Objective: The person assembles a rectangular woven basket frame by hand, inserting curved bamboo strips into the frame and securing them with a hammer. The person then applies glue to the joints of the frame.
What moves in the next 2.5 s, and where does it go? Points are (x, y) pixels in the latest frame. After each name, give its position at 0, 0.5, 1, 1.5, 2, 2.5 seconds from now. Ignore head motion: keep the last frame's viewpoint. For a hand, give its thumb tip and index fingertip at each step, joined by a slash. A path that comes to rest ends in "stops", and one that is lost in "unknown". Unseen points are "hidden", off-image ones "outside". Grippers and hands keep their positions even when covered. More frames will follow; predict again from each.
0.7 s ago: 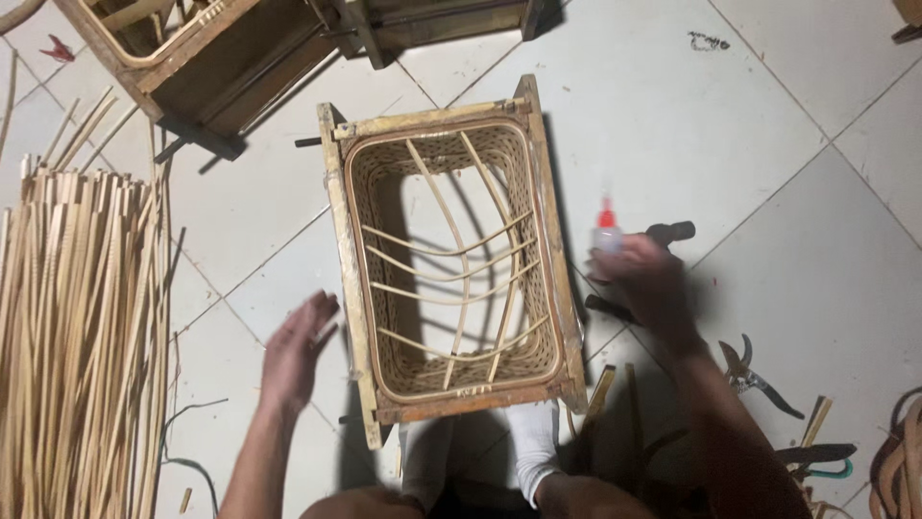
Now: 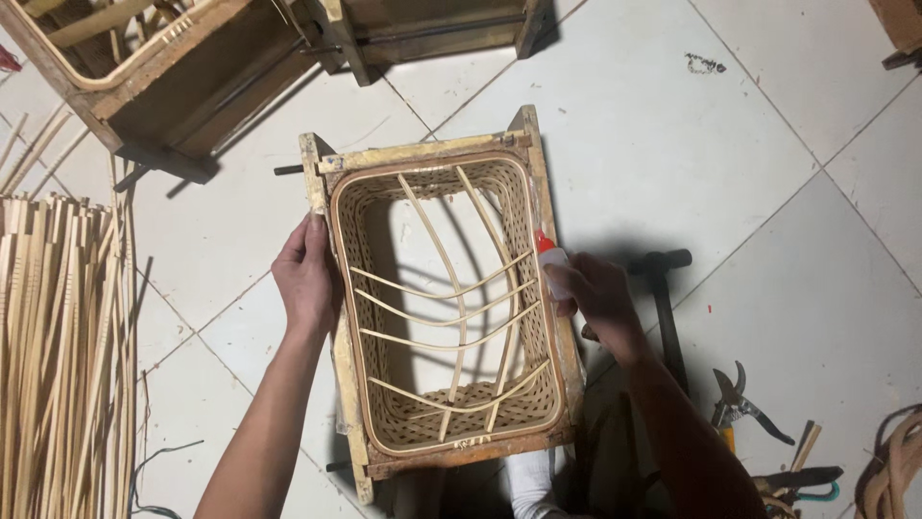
woven basket in wooden mold frame: (444, 306) (443, 305) (449, 296) (457, 304) (455, 294) (544, 250)
small glue bottle with red cap: (552, 264) (549, 237) (612, 217) (651, 194) (651, 194) hidden
left hand: (314, 222)/(325, 214) (306, 220)/(332, 249) (290, 206)/(335, 226) (303, 157)/(346, 175) (293, 148)/(340, 161) (302, 309)/(347, 231)
right hand: (555, 267)/(555, 279) (551, 241)/(551, 254) (606, 231)/(613, 233) (639, 214)/(660, 220) (564, 148)/(522, 161) (760, 302)/(717, 214)

